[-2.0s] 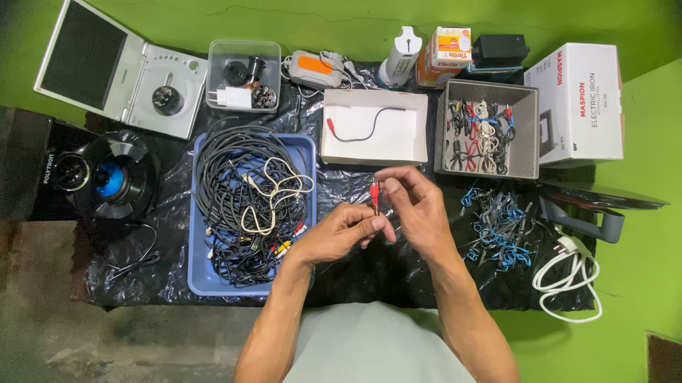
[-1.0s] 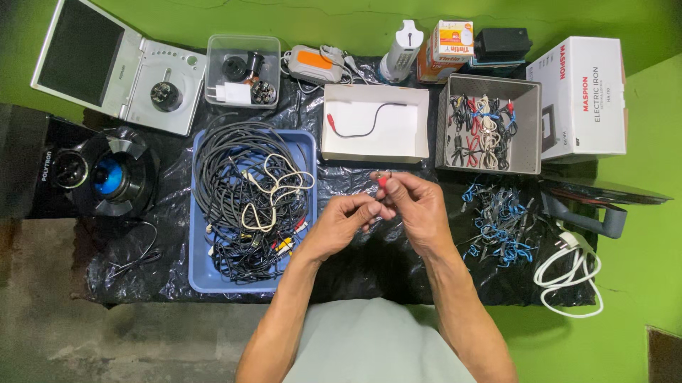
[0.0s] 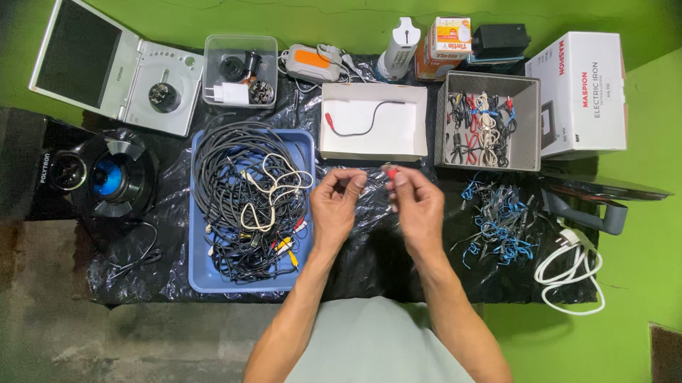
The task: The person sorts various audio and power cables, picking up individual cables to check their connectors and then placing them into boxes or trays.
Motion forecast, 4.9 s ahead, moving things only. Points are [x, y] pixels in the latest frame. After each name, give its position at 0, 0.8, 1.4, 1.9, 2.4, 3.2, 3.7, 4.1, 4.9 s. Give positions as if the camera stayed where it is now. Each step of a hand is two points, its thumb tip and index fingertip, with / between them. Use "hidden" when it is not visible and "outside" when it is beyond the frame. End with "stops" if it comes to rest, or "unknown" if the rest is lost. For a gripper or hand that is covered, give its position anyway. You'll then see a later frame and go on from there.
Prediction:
short black cable with red plug: [377, 176] [395, 180] [389, 187] [376, 180] [367, 179] [345, 179] [346, 178] [375, 180] [365, 180]
left hand: [363, 178]/[362, 174] [332, 190]/[335, 187] [328, 179]/[343, 155] [348, 169]/[366, 161] [360, 176]/[377, 158] [336, 168]/[347, 154] [331, 155]/[331, 137] [375, 186]/[379, 176] [362, 179]/[364, 173]
right hand: [397, 174]/[385, 169] [446, 162]/[433, 160] [431, 168]/[415, 166] [387, 179]/[380, 173] [372, 182]/[375, 171] [364, 192]/[362, 179] [374, 187]/[376, 194] [381, 185]/[386, 187] [377, 185]/[373, 171]

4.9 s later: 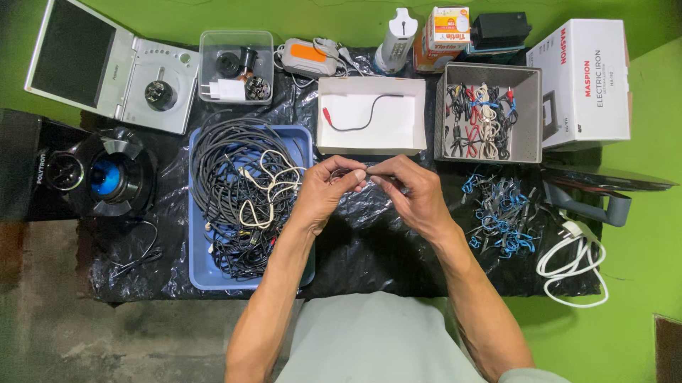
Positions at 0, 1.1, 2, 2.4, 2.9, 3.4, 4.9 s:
short black cable with red plug: [364, 176] [362, 171] [351, 170] [363, 172] [363, 166] [368, 163] [376, 166]
left hand: [361, 175]/[363, 169] [367, 169]/[368, 164] [351, 166]/[353, 162] [362, 176]/[365, 170] [358, 161]/[362, 154] [364, 163]/[367, 154] [375, 172]/[375, 159]
right hand: [376, 180]/[372, 167] [387, 170]/[383, 159] [381, 170]/[379, 140] [383, 168]/[380, 156] [371, 173]/[370, 150] [373, 174]/[375, 150] [380, 172]/[382, 149]

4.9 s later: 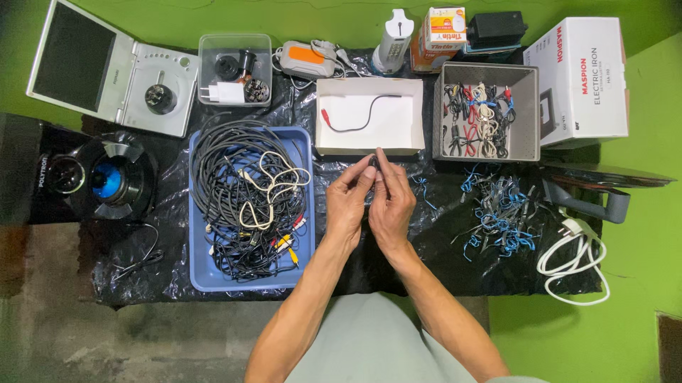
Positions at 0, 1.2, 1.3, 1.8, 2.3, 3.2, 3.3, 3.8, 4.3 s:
short black cable with red plug: [373, 166] [366, 177] [367, 179] [370, 179] [379, 180] [399, 187] [399, 187] [388, 182] [383, 180]
blue twist tie: [423, 188] [423, 188] hidden hidden hidden [416, 181] [411, 177] [385, 164] [380, 169]
left hand: [373, 172]/[373, 159] [365, 178]/[365, 166] [369, 180]/[368, 167] [365, 180]/[364, 173] [370, 185]/[367, 178] [394, 190]/[392, 185] [393, 190]/[391, 185] [385, 183]/[382, 175] [379, 182]/[377, 171]
right hand: [377, 172]/[379, 149] [375, 179]/[377, 172] [378, 179]/[377, 172] [385, 181]/[377, 170] [389, 185]/[388, 167] [419, 185]/[422, 185] [412, 182]/[413, 183] [396, 180]/[390, 177] [389, 187]/[385, 181]

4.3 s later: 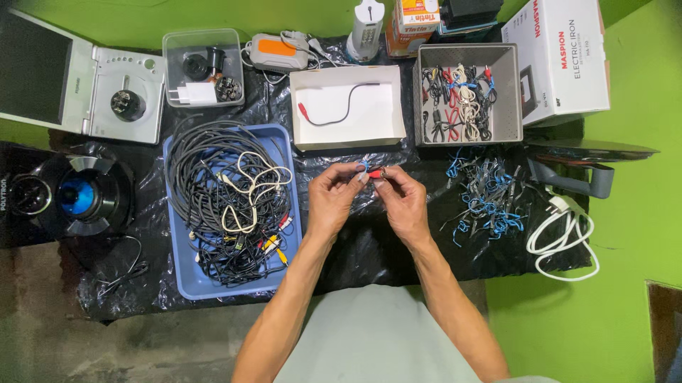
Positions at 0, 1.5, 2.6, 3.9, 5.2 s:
short black cable with red plug: [370, 176] [348, 171] [352, 179] [354, 176] [356, 174]
blue twist tie: [365, 165] [343, 174] [349, 187] [358, 180] [354, 176]
left hand: [365, 177]/[363, 167] [340, 175]/[340, 167] [352, 180]/[353, 170] [354, 176]/[344, 152] [351, 180]/[340, 168]
right hand: [376, 182]/[371, 176] [361, 185]/[354, 172] [361, 173]/[360, 164] [365, 177]/[367, 173] [365, 179]/[371, 174]

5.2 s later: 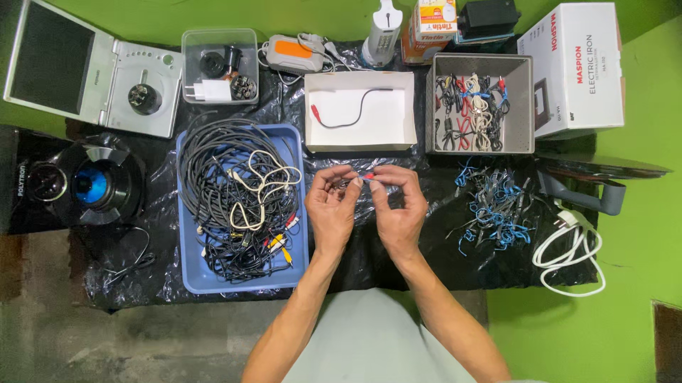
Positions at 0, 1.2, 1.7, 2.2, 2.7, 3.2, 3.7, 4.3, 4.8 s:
short black cable with red plug: [363, 178] [358, 182] [356, 180] [367, 183] [368, 185] [361, 178] [356, 181] [365, 183] [454, 130]
blue twist tie: [361, 180] hidden hidden [368, 184] [371, 190] [362, 183] [353, 182] [363, 184] [451, 127]
left hand: [358, 183]/[348, 171] [359, 188]/[349, 180] [356, 189]/[349, 181] [360, 189]/[359, 176] [364, 200]/[365, 184] [356, 185]/[353, 179] [340, 177]/[339, 177] [354, 180]/[350, 178] [351, 185]/[340, 166]
right hand: [373, 183]/[379, 178] [364, 182]/[371, 178] [364, 186]/[362, 177] [374, 184]/[368, 187] [377, 188]/[374, 193] [368, 184]/[366, 181] [364, 187]/[370, 182] [373, 188]/[372, 173] [459, 132]/[463, 129]

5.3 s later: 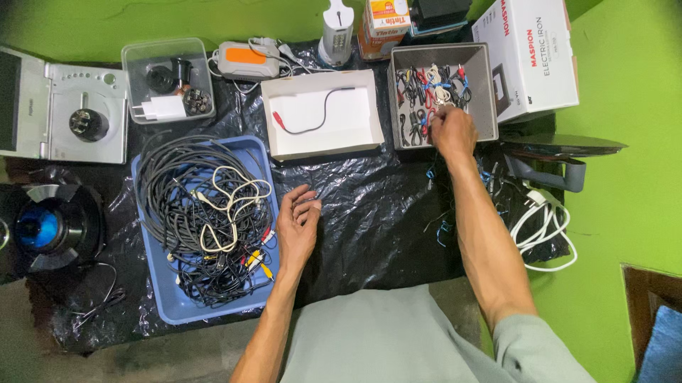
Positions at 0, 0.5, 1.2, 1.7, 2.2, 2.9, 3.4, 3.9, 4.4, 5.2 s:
short black cable with red plug: [429, 124] [411, 128] stops
short black cable with red plug: [321, 120] [321, 120] [291, 117] [361, 172] [345, 200] [390, 210] [392, 199] [372, 190] [366, 198] [361, 196]
left hand: [318, 204]/[306, 188] [324, 210]/[315, 195] [303, 221]/[297, 208] [300, 174]/[320, 156] [328, 181]/[350, 185] [371, 200]/[364, 234] [346, 199]/[340, 187] [354, 189]/[353, 177] [363, 202]/[356, 174] [346, 190]/[339, 178]
right hand: [435, 120]/[435, 119] [370, 131]/[370, 126] [310, 121]/[315, 117] [362, 178]/[361, 179] [351, 201]/[351, 202] [378, 191]/[361, 196] [403, 158]/[389, 160] [368, 178]/[358, 177] [364, 186]/[353, 181] [368, 181]/[362, 179]

